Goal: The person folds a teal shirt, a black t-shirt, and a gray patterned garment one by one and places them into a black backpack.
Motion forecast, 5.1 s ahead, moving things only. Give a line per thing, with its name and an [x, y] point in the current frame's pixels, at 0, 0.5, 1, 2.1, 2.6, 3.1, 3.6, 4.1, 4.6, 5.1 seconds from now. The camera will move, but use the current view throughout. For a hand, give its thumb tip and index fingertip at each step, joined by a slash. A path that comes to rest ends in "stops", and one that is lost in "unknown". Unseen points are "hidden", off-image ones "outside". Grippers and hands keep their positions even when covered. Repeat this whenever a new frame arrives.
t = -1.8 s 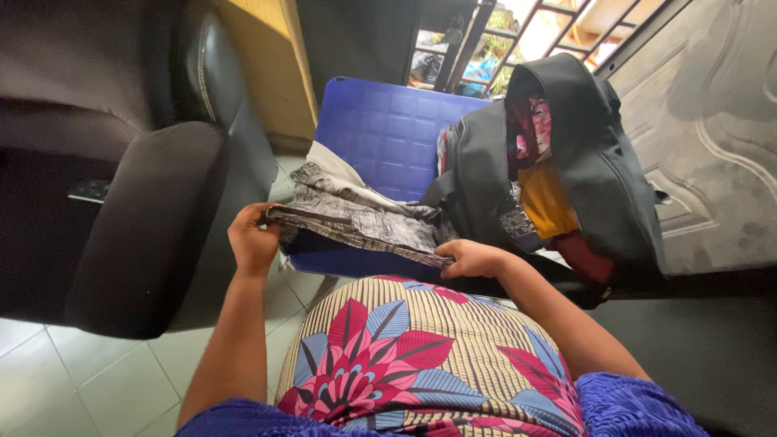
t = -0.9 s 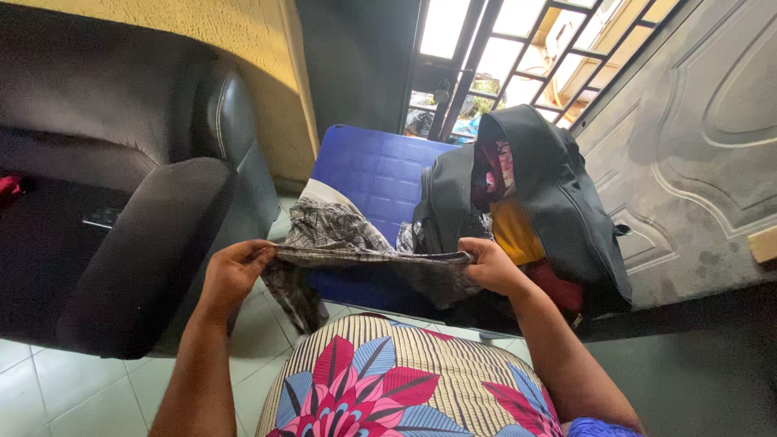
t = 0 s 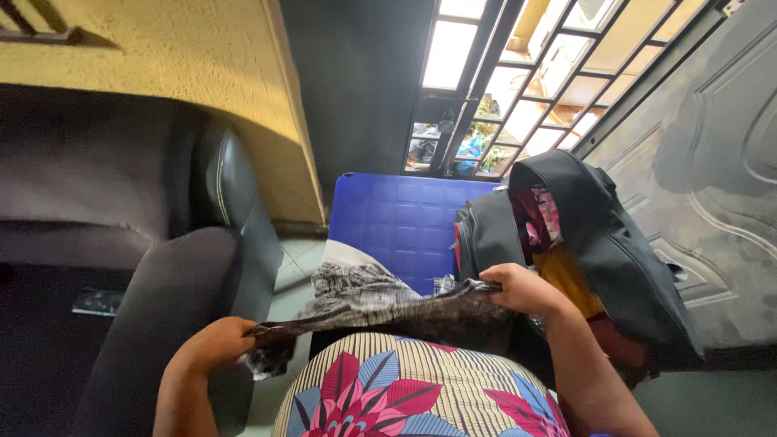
gray patterned garment: [376, 306] [377, 253] [369, 127] [398, 263] [378, 272] [372, 258] [373, 132] [401, 213] [395, 232] [398, 233]
left hand: [256, 347]/[259, 349] [270, 222]/[272, 224] [261, 113]/[256, 82] [316, 314]/[323, 308] [283, 326]/[283, 331] [279, 234]/[269, 245] [273, 98]/[273, 80] [292, 256]/[297, 246] [311, 306]/[313, 285] [313, 287]/[316, 278]
right hand: [485, 302]/[478, 283] [453, 226]/[458, 218] [535, 122]/[525, 108] [481, 340]/[477, 335] [471, 325]/[465, 328] [467, 237]/[455, 235] [538, 140]/[527, 126] [485, 263]/[481, 254] [480, 263]/[480, 260] [495, 257]/[490, 243]

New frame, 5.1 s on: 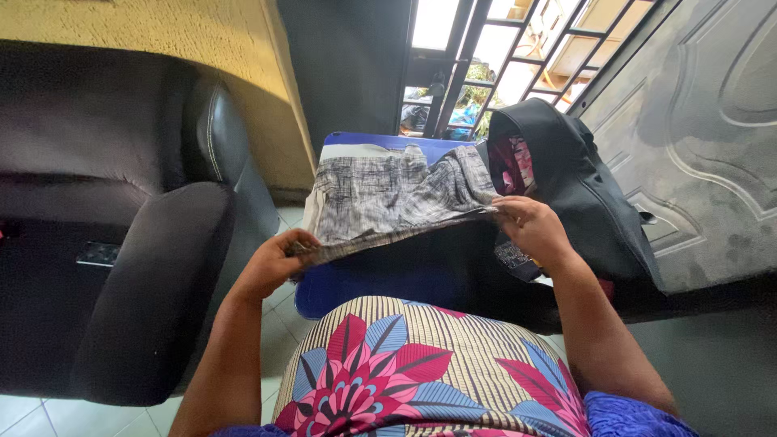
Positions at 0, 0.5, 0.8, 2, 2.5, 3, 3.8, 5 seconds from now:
gray patterned garment: [398, 198] [410, 198] [389, 208] [394, 240] [400, 245] [417, 240] [432, 260] [407, 230]
left hand: [311, 254]/[315, 246] [316, 258]/[324, 242] [404, 254]/[410, 243] [370, 289]/[374, 273] [401, 277]/[412, 275] [366, 236]/[379, 227] [414, 271]/[421, 271] [397, 231]/[409, 214]
right hand: [498, 221]/[493, 207] [519, 198]/[516, 200] [427, 231]/[427, 218] [475, 239]/[478, 227] [479, 263]/[482, 266] [500, 234]/[499, 225] [483, 231]/[477, 212] [433, 236]/[415, 221]

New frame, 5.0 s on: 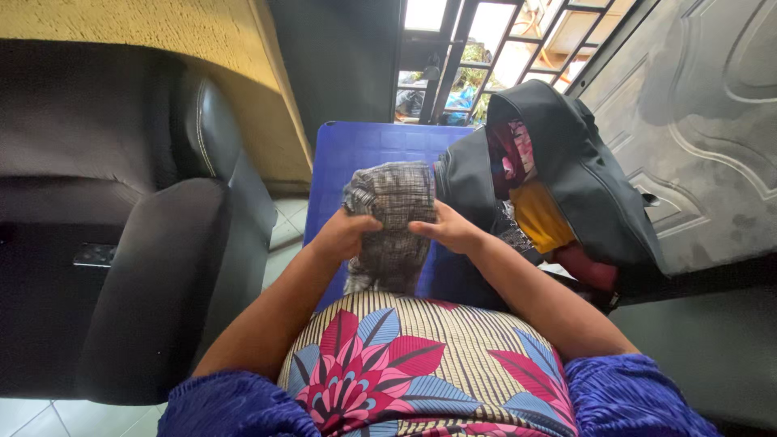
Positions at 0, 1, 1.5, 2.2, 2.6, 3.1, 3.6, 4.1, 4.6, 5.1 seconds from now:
gray patterned garment: [391, 221] [408, 219] [401, 202] [403, 187] [413, 208] [422, 224] [431, 215] [381, 180] [376, 180] [440, 171]
left hand: [380, 223]/[392, 205] [369, 210]/[369, 200] [362, 180]/[359, 173] [336, 176]/[319, 137] [325, 177]/[329, 157] [407, 172]/[404, 149] [429, 249]/[437, 205] [371, 168]/[381, 172] [362, 183]/[395, 174] [337, 204]/[340, 198]
right hand: [417, 227]/[399, 212] [466, 184]/[448, 184] [448, 205]/[444, 178] [472, 178]/[469, 159] [496, 168]/[486, 146] [452, 181]/[431, 167] [453, 178]/[457, 152] [424, 212]/[449, 157] [428, 200]/[428, 182] [466, 156]/[446, 149]

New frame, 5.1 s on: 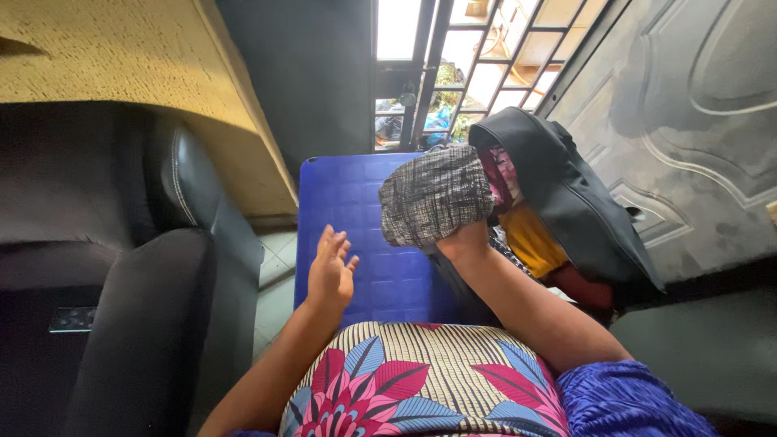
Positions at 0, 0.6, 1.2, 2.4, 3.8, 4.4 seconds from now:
gray patterned garment: [435, 197] [397, 201] [355, 279] [402, 238] hidden hidden
left hand: [336, 234]/[337, 227] [347, 234]/[332, 215] [320, 229]/[353, 238] [385, 230]/[390, 219] [536, 252]/[534, 239] [534, 283]/[519, 277]
right hand: [459, 180]/[439, 175] [419, 178]/[391, 173] [361, 260]/[336, 261] [508, 248]/[491, 244] [574, 303]/[584, 301] [594, 299]/[585, 290]

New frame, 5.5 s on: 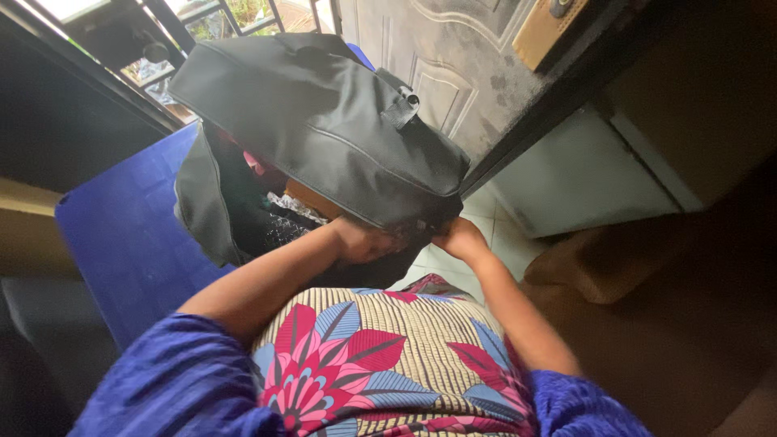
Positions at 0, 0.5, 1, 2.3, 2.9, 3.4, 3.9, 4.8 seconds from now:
black backpack: [318, 155] [317, 150] [314, 148] [319, 150] [314, 164] [300, 165] [288, 168] [302, 171]
left hand: [383, 254]/[405, 249] [401, 247]/[416, 237] [392, 264]/[399, 245] [435, 242]/[432, 244] [357, 239]/[346, 241] [335, 233]/[326, 232] [325, 241]/[320, 241] [200, 166]/[196, 168]
right hand: [432, 234]/[435, 227] [443, 239]/[443, 243] [444, 242]/[450, 249] [442, 238]/[443, 235] [456, 245]/[454, 239] [376, 247]/[386, 226] [327, 243]/[341, 237] [277, 236]/[292, 211]

